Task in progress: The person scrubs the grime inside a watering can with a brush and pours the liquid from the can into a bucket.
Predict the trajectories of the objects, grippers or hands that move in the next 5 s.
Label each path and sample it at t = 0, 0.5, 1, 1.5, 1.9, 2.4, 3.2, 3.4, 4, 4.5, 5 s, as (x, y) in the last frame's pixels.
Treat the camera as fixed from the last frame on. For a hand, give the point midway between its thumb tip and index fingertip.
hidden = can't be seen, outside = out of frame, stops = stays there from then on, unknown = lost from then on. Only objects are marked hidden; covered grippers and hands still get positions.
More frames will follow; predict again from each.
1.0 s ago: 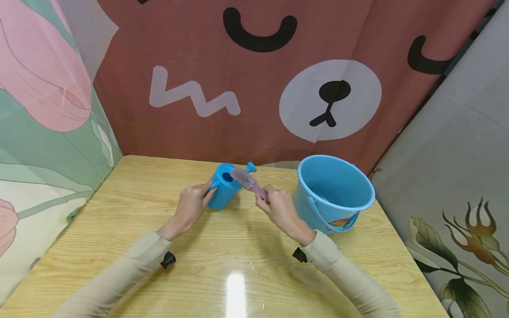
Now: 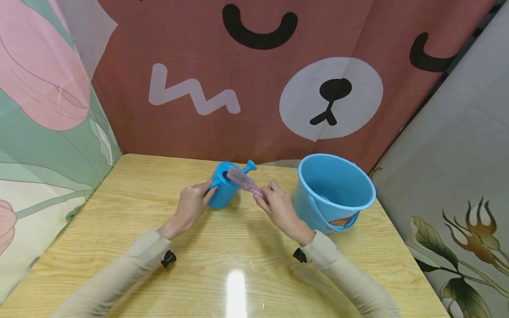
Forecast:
purple scrub brush: (252, 187) (252, 189) (259, 190) (262, 192) (266, 195) (269, 201) (273, 210) (273, 211) stops
right hand: (259, 196) (260, 200) (263, 201) (265, 204) (268, 205) (270, 209) (275, 216) (275, 218) stops

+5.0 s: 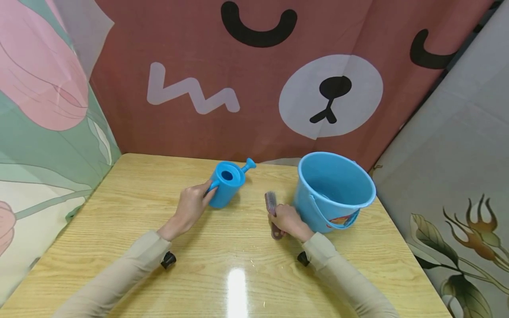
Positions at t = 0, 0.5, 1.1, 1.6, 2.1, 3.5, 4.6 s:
blue watering can: (225, 185) (224, 186) (225, 185) (225, 186) (226, 185) (229, 182) (236, 175)
left hand: (218, 189) (217, 189) (216, 185) (214, 186) (215, 184) (218, 181) (226, 174)
right hand: (275, 221) (275, 216) (275, 211) (273, 209) (279, 207) (328, 189) (349, 185)

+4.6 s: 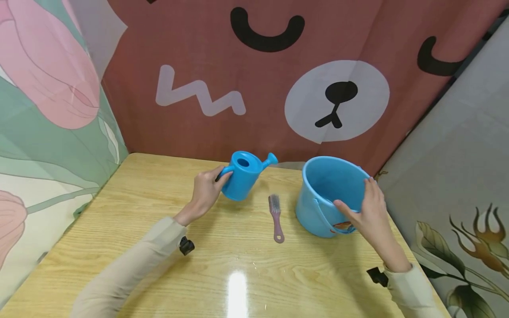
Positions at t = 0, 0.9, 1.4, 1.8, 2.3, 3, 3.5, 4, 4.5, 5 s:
blue watering can: (241, 177) (253, 170) (265, 168) (276, 163) (285, 160) (292, 160) (293, 157) (290, 154) (291, 152) (293, 151)
left hand: (231, 176) (243, 169) (257, 164) (268, 161) (278, 158) (288, 163) (295, 164) (296, 161) stops

